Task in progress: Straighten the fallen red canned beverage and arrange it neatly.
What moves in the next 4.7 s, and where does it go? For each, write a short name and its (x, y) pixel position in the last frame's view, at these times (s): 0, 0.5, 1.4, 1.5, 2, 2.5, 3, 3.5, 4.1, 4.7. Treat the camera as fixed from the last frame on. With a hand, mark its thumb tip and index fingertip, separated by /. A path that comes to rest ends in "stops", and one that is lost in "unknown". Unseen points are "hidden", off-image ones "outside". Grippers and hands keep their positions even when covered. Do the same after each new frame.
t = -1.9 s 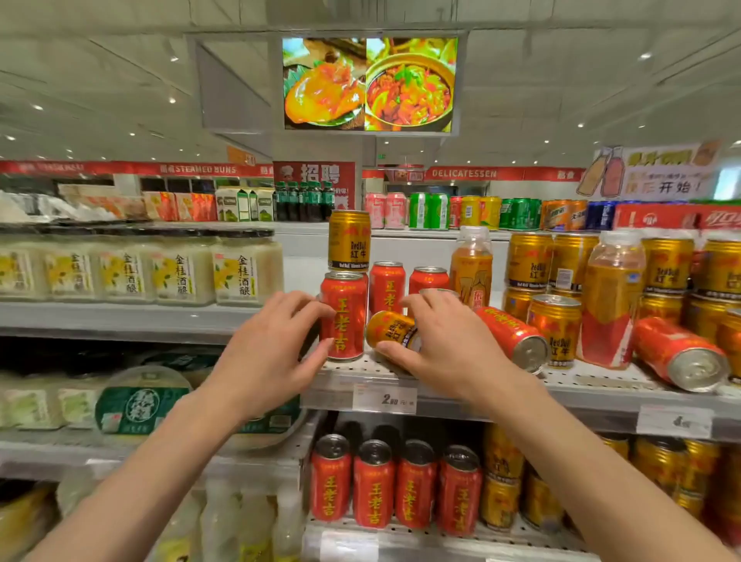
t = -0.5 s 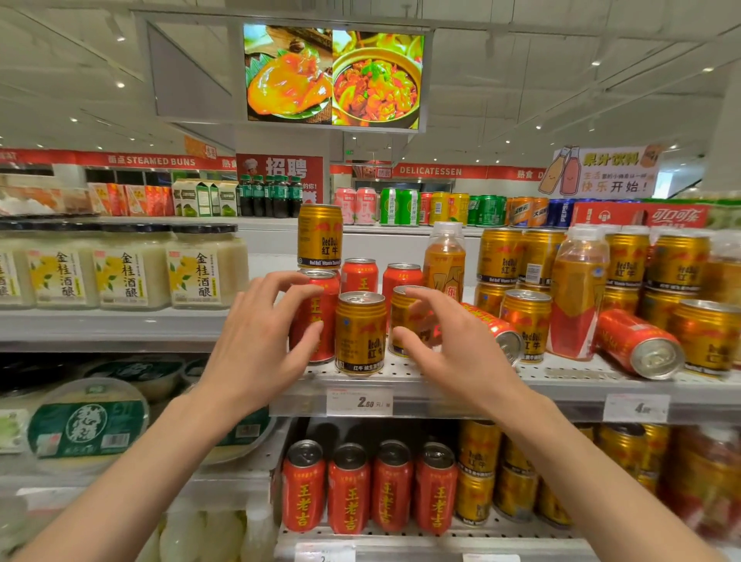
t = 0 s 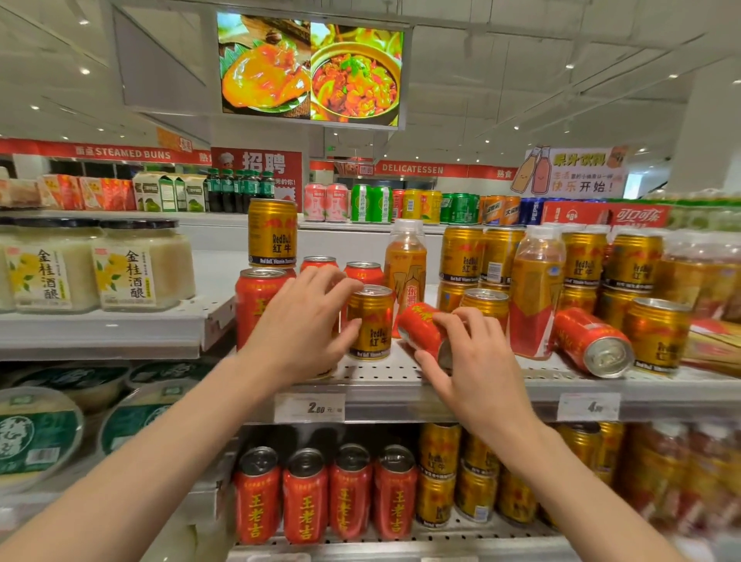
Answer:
red herbal tea can: (426, 331) (432, 327) (420, 322) (415, 321) stops
red herbal tea can: (593, 342) (593, 342) (593, 342) (593, 342) (593, 342) (593, 342) (593, 342) (593, 342) (590, 347) (602, 320)
left hand: (363, 319)/(360, 283) (368, 309)/(378, 276) (365, 314)/(377, 280) (365, 314)/(377, 280) (369, 314)/(372, 286) (321, 396)/(325, 363) (375, 478)/(380, 452) (550, 415)/(552, 390) (520, 334)/(510, 298) (527, 336)/(514, 296)
right hand: (416, 353)/(438, 316) (426, 338)/(445, 293) (412, 315)/(442, 269) (410, 317)/(437, 278) (412, 325)/(433, 286) (441, 417)/(448, 388) (528, 502)/(526, 483) (657, 407)/(648, 392) (592, 378)/(583, 315) (610, 296)/(603, 269)

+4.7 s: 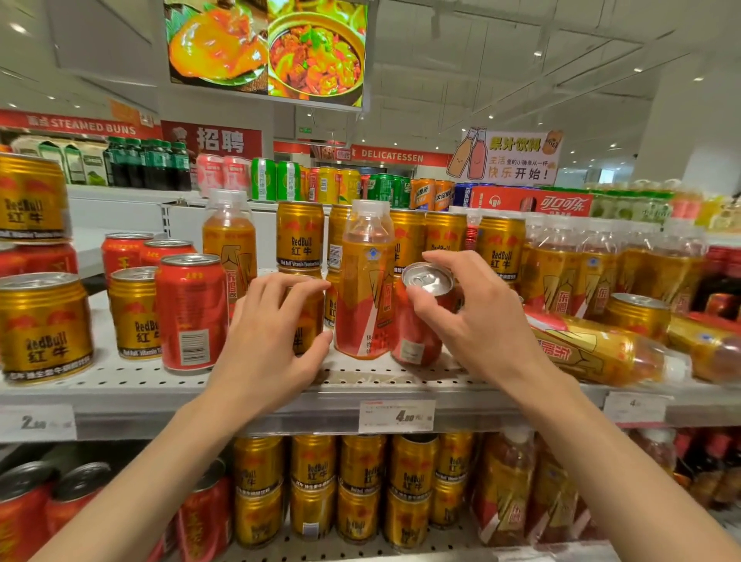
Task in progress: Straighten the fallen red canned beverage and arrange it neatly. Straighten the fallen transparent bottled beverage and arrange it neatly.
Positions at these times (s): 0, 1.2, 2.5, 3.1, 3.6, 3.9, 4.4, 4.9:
red herbal tea can: (423, 314) (405, 320) stops
clear bottle of amber energy drink: (602, 351) (602, 351) (602, 351) (606, 333) (539, 293) stops
left hand: (331, 332)/(326, 284) (326, 354)/(317, 305) (561, 350)/(545, 309) (522, 338)/(523, 305) (521, 338)/(526, 306) (511, 338)/(527, 300) (541, 351)/(544, 317) (674, 367)/(666, 331)
right hand: (412, 285)/(422, 254) (425, 383)/(436, 337) (709, 387)/(695, 351) (684, 346)/(687, 318) (572, 241)/(568, 207) (550, 300)/(567, 247) (611, 349)/(597, 317) outside

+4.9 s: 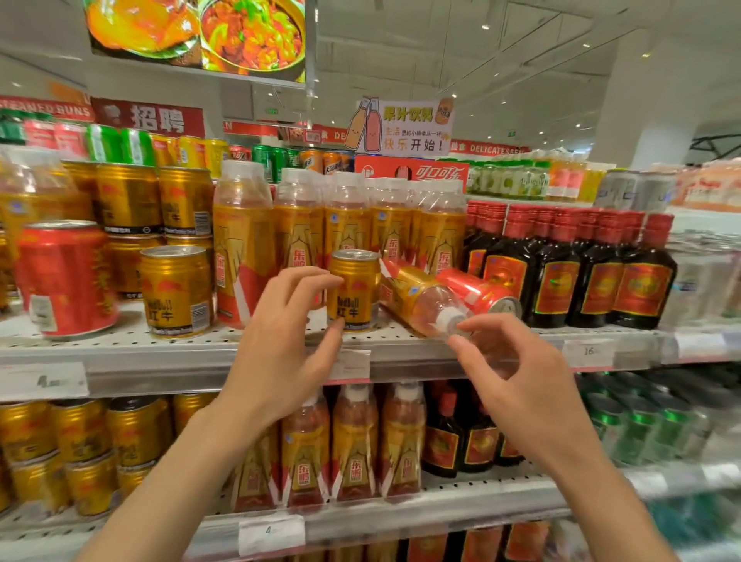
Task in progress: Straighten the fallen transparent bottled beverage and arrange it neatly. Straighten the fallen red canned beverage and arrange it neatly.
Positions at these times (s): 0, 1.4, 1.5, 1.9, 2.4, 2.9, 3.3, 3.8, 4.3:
clear bottle of amber energy drink: (424, 301) (404, 255) stops
red herbal tea can: (478, 297) (478, 297) (478, 297) (478, 297) (470, 299) (466, 342) (403, 394) (184, 402) outside
left hand: (342, 319)/(340, 282) (358, 300)/(354, 246) (356, 298)/(354, 245) (354, 297)/(351, 246) (354, 299)/(350, 249) (357, 319)/(350, 283) (375, 398)/(374, 346) (167, 408)/(183, 353) outside
right hand: (453, 343)/(456, 332) (392, 229)/(427, 183) (396, 230)/(424, 188) (413, 243)/(432, 202) (460, 315)/(485, 269) (496, 331)/(483, 318) (438, 374)/(422, 369) (241, 378)/(265, 373) outside/(25, 320)

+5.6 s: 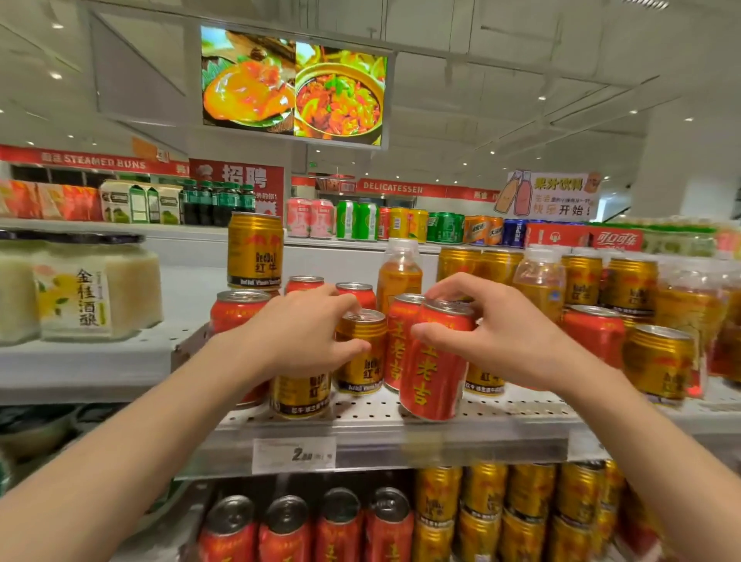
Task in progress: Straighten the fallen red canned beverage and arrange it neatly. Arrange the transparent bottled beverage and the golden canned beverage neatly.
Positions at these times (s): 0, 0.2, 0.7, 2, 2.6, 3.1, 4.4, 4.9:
red herbal tea can: (435, 359) (434, 363) (422, 363) (408, 362) (407, 363) (403, 354) stops
clear bottle of amber energy drink: (398, 284) (398, 284) (398, 284) (402, 279) (412, 262) (468, 223) (613, 395) outside
left hand: (379, 341)/(369, 301) (382, 339)/(364, 310) (369, 335)/(346, 312) (433, 344)/(418, 298) (430, 369)/(420, 298) (429, 366)/(417, 290) (626, 490)/(588, 386) outside
right hand: (415, 329)/(422, 292) (409, 335)/(420, 295) (422, 339)/(422, 298) (393, 256)/(411, 229) (396, 255)/(421, 231) (475, 181)/(489, 164) (652, 346)/(631, 341) outside

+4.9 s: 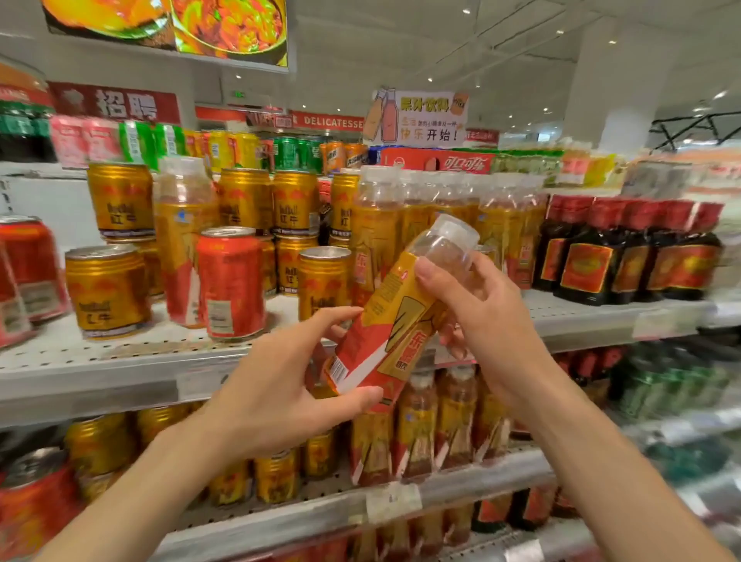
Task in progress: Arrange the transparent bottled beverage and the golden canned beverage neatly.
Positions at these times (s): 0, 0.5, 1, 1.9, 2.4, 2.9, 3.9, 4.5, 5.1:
clear bottle of amber energy drink: (399, 315) (465, 259) (430, 250) stops
gold Red Bull can: (467, 283) (467, 283) (467, 283) (474, 277) (498, 276) (432, 317) (135, 306) (142, 308) (88, 300)
left hand: (382, 402)/(370, 307) (457, 331)/(429, 263) (385, 258)/(353, 240) (421, 278)/(351, 258) (409, 265)/(351, 255) (391, 331)/(371, 303) (106, 345)/(115, 269) (114, 344)/(114, 276) (55, 336)/(53, 271)
right hand: (423, 263)/(429, 257) (474, 201)/(487, 190) (418, 216)/(447, 176) (460, 267)/(485, 257) (501, 246)/(539, 253) (449, 277)/(473, 293) (77, 275)/(140, 277) (219, 266)/(233, 223) (148, 220)/(200, 176)

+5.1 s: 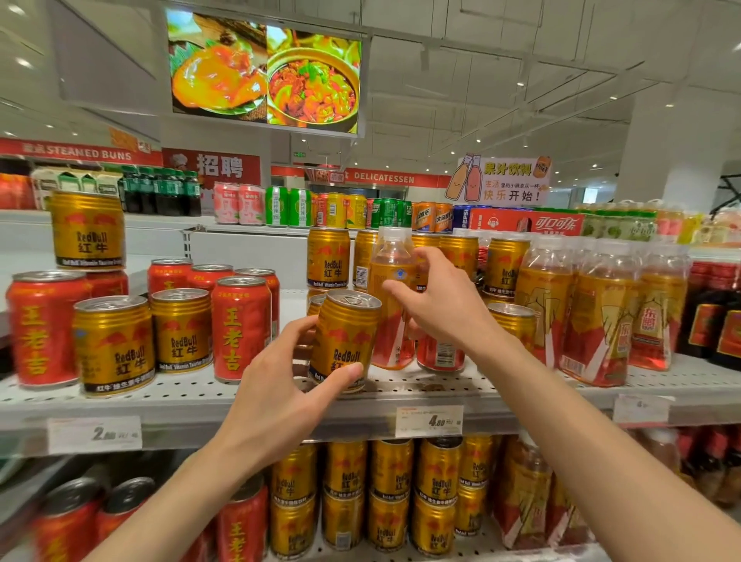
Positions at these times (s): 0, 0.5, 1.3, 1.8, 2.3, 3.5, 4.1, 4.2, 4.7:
gold Red Bull can: (345, 341) (324, 344) (385, 343) stops
clear bottle of amber energy drink: (393, 299) (393, 300) (466, 320) (464, 320) (471, 341) (731, 315) (708, 315) stops
left hand: (362, 371)/(332, 316) (339, 374)/(311, 325) (412, 371)/(368, 313) (405, 368)/(383, 328) (478, 421)/(440, 339) (642, 338)/(575, 279) (643, 335)/(587, 287) (643, 335)/(586, 288) (634, 347)/(587, 298)
right hand: (386, 277)/(413, 242) (372, 291)/(407, 248) (459, 300)/(477, 258) (455, 301)/(479, 259) (483, 312)/(503, 290) (735, 297)/outside (718, 310)/(727, 280) (718, 311)/(730, 283) (728, 322)/outside

